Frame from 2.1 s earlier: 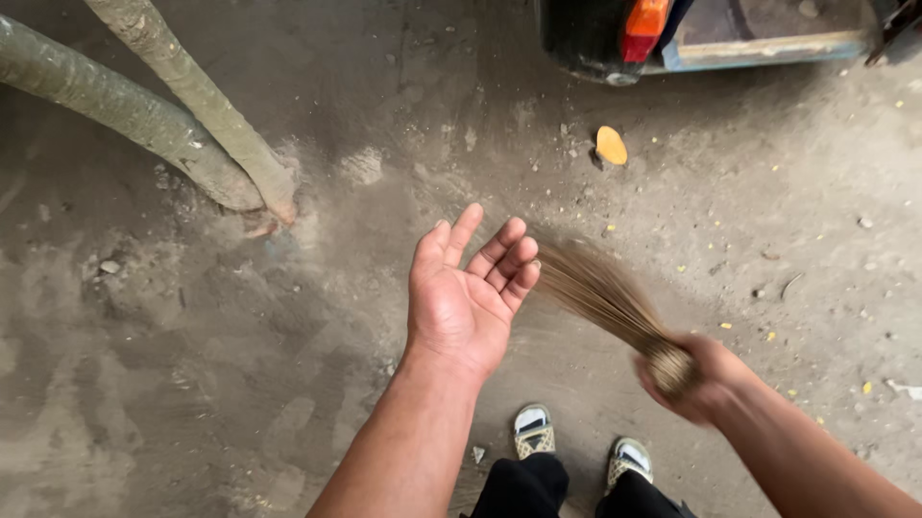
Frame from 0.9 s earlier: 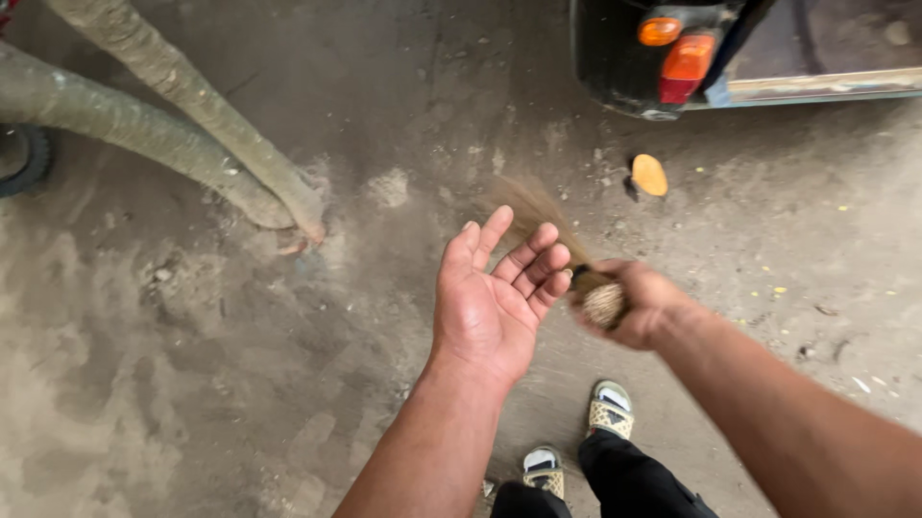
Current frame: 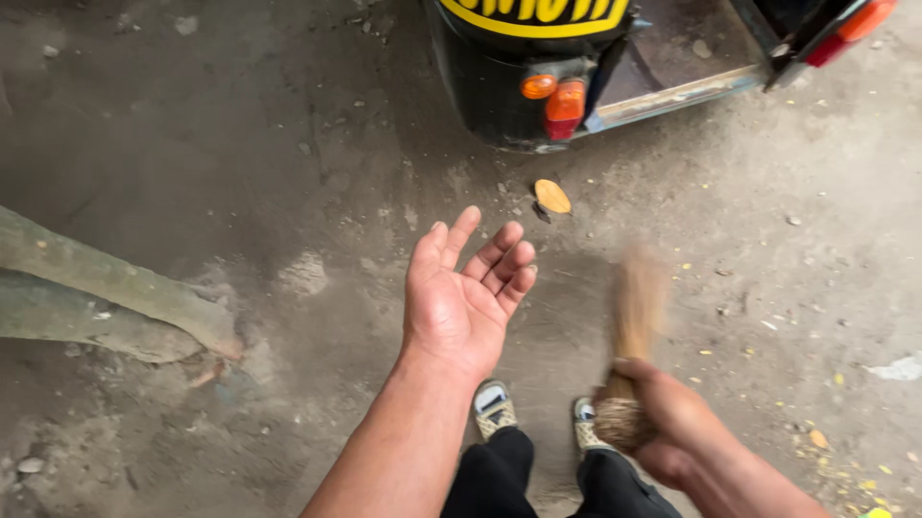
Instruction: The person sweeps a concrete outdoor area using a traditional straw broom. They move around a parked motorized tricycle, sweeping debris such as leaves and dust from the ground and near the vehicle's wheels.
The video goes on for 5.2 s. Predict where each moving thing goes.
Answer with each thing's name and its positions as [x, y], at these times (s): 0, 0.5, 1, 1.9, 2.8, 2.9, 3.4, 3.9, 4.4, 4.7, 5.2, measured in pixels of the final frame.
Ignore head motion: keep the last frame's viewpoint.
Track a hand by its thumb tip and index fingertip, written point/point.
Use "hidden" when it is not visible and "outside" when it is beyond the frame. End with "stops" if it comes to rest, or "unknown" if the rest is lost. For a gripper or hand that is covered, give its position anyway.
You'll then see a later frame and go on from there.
straw broom: [634, 338] [543, 290] [457, 214] [551, 197] [708, 196] [678, 191] [840, 302] [764, 358] [790, 376] outside outside
left hand: [440, 226]/[476, 210] [320, 205]/[368, 194] [323, 159]/[368, 153] [454, 83]/[480, 93] [550, 69]/[569, 85] [572, 60]/[593, 76] [648, 65]/[666, 87] [692, 90]/[715, 115] [870, 138]/[875, 164] outside outside
right hand: [621, 360]/[610, 372] [564, 309]/[553, 318] [473, 237]/[468, 252] [587, 203]/[568, 212] [699, 206]/[684, 213] [692, 207]/[674, 215] [818, 313]/[799, 317] [790, 383]/[759, 381] [854, 431]/[824, 424] [908, 464]/[878, 462] outside

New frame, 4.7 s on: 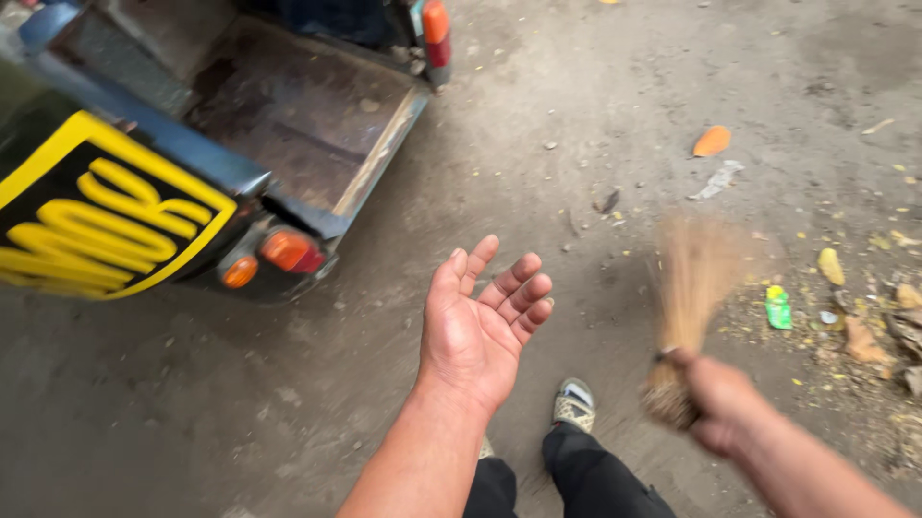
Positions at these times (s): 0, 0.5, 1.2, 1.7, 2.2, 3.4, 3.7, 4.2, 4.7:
straw broom: [686, 317] [758, 311] [681, 236] [456, 234] [443, 198] [490, 107] [511, 121] [509, 79] [596, 72]
left hand: [461, 255]/[495, 243] [514, 209]/[544, 201] [405, 176]/[442, 172] [311, 103]/[355, 105] [239, 117]/[286, 115] [299, 42]/[336, 49] outside/[365, 2] outside outside
right hand: [670, 352]/[661, 361] [737, 325]/[727, 334] [662, 252]/[653, 262] [477, 227]/[470, 234] [452, 219]/[446, 238] [483, 133]/[477, 148] [554, 115]/[544, 130] [532, 87]/[518, 101] [577, 90]/[571, 102]

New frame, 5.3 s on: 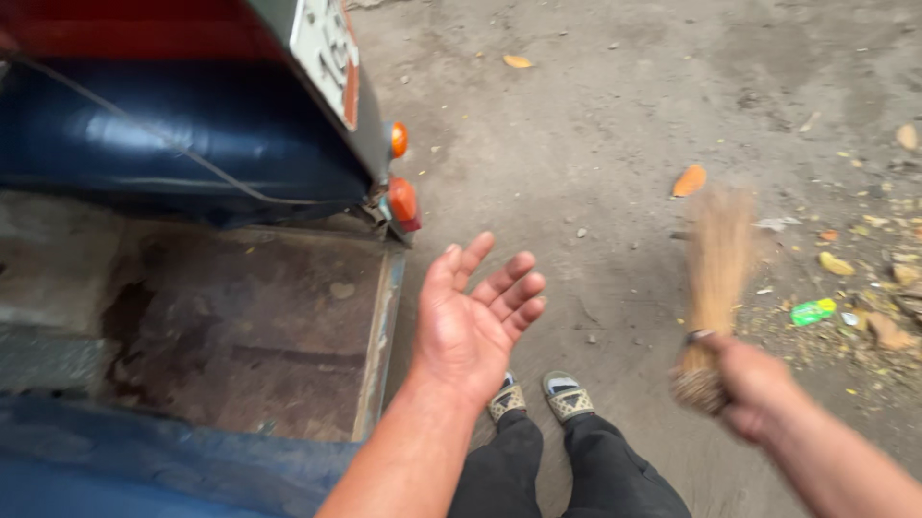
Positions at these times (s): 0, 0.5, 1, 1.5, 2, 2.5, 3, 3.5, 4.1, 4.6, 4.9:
straw broom: [713, 302] [513, 313] [502, 279] [549, 168] [505, 146] [609, 86] [525, 98] [445, 58] [453, 14] [477, 4] outside
left hand: [452, 250]/[490, 239] [376, 254]/[419, 237] [368, 175]/[406, 166] [414, 109]/[442, 108] [402, 104]/[424, 108] [437, 44]/[461, 50] outside outside outside outside outside
right hand: [700, 334]/[692, 342] [537, 307]/[522, 322] [526, 264]/[507, 281] [581, 175]/[564, 194] [529, 151]/[514, 166] [602, 101]/[593, 113] [534, 82]/[521, 96] [492, 46]/[487, 54] outside/[477, 10] outside/[500, 2] outside

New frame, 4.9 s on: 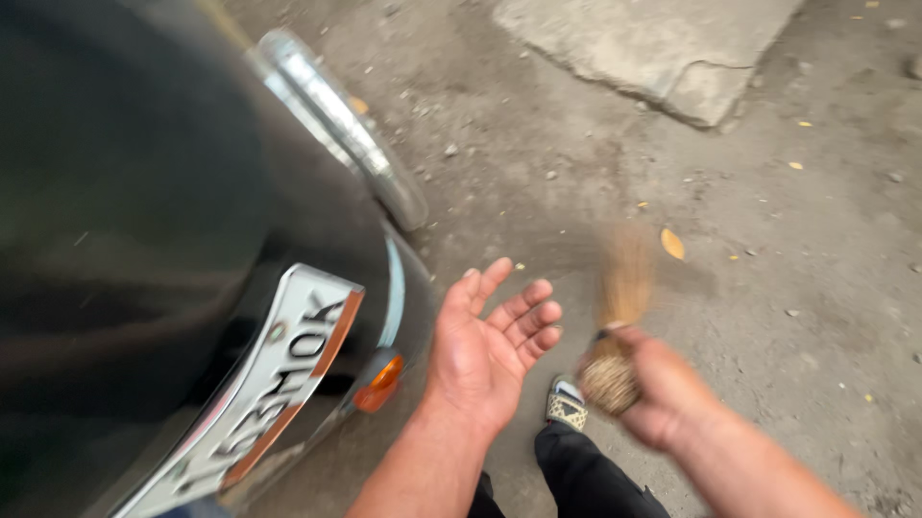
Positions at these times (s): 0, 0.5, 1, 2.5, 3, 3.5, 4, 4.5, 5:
straw broom: [621, 317] [629, 310] [514, 270] [456, 99] [445, 52] [427, 24] outside outside outside
left hand: [472, 275]/[510, 264] [480, 225]/[518, 217] [418, 171]/[461, 167] [392, 30]/[416, 33] [337, 3]/[364, 4] outside outside outside outside
right hand: [620, 332]/[602, 338] [631, 315]/[612, 326] [512, 238]/[494, 248] [500, 100]/[495, 117] [463, 60]/[456, 78] [454, 9]/[450, 33] outside/[423, 4] outside outside

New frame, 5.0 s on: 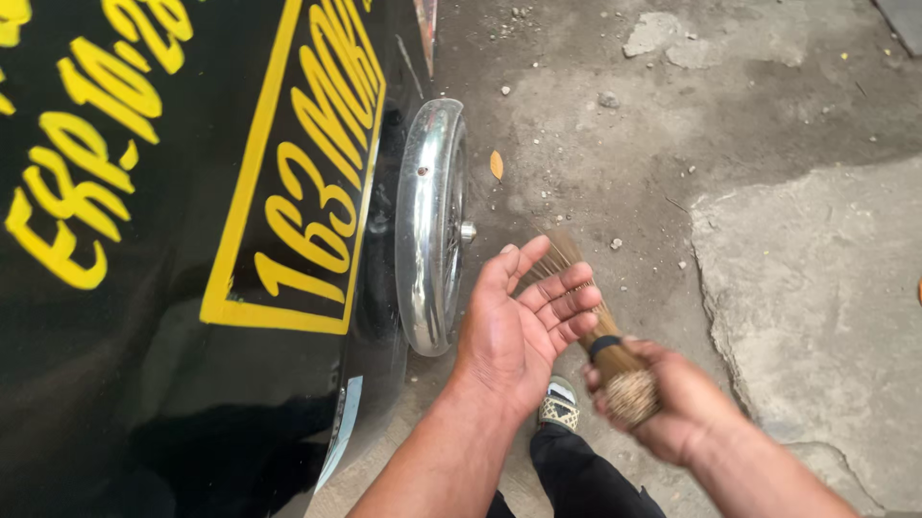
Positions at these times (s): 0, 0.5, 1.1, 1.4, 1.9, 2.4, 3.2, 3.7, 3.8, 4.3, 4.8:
straw broom: [598, 325] [645, 334] [557, 213] [572, 191] [542, 139] [565, 89] outside outside outside outside outside
left hand: [509, 254]/[543, 247] [543, 230]/[574, 224] [461, 168]/[498, 159] [421, 106]/[459, 102] [391, 21]/[430, 26] outside outside outside outside outside outside
right hand: [628, 342]/[603, 348] [675, 353]/[651, 355] [577, 227]/[568, 238] [578, 199]/[569, 206] [542, 151]/[533, 164] [567, 99]/[557, 112] outside/[610, 13] outside outside outside outside

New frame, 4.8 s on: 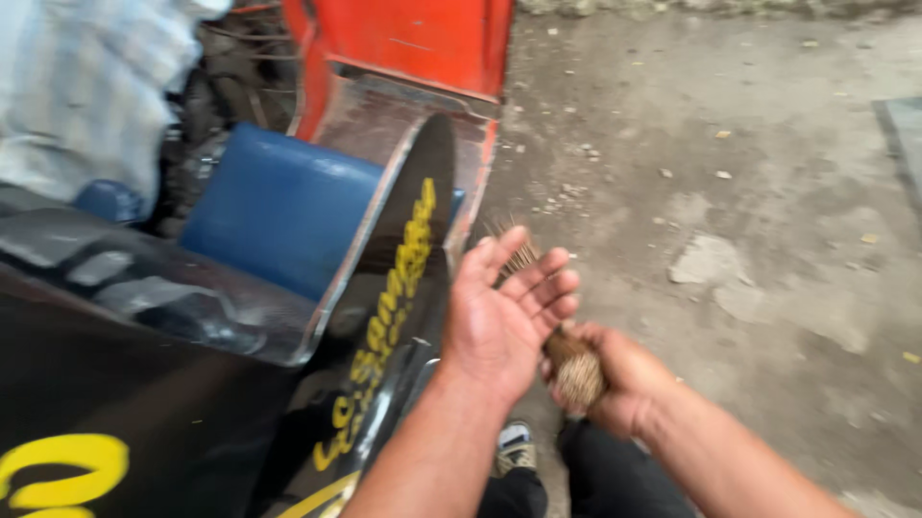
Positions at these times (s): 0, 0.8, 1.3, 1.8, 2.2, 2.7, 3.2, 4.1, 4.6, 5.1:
straw broom: [556, 338] [650, 202] [657, 169] [716, 176] [618, 124] [607, 92] [684, 35] outside outside outside
left hand: [486, 243]/[522, 232] [570, 123]/[588, 124] [591, 96]/[607, 105] [622, 38]/[636, 50] outside outside outside outside outside outside
right hand: [571, 330]/[553, 338] [660, 201]/[644, 208] [675, 164]/[655, 171] [732, 175]/[715, 183] [632, 119]/[619, 134] [618, 97]/[606, 109] [700, 39]/[687, 53] outside outside outside

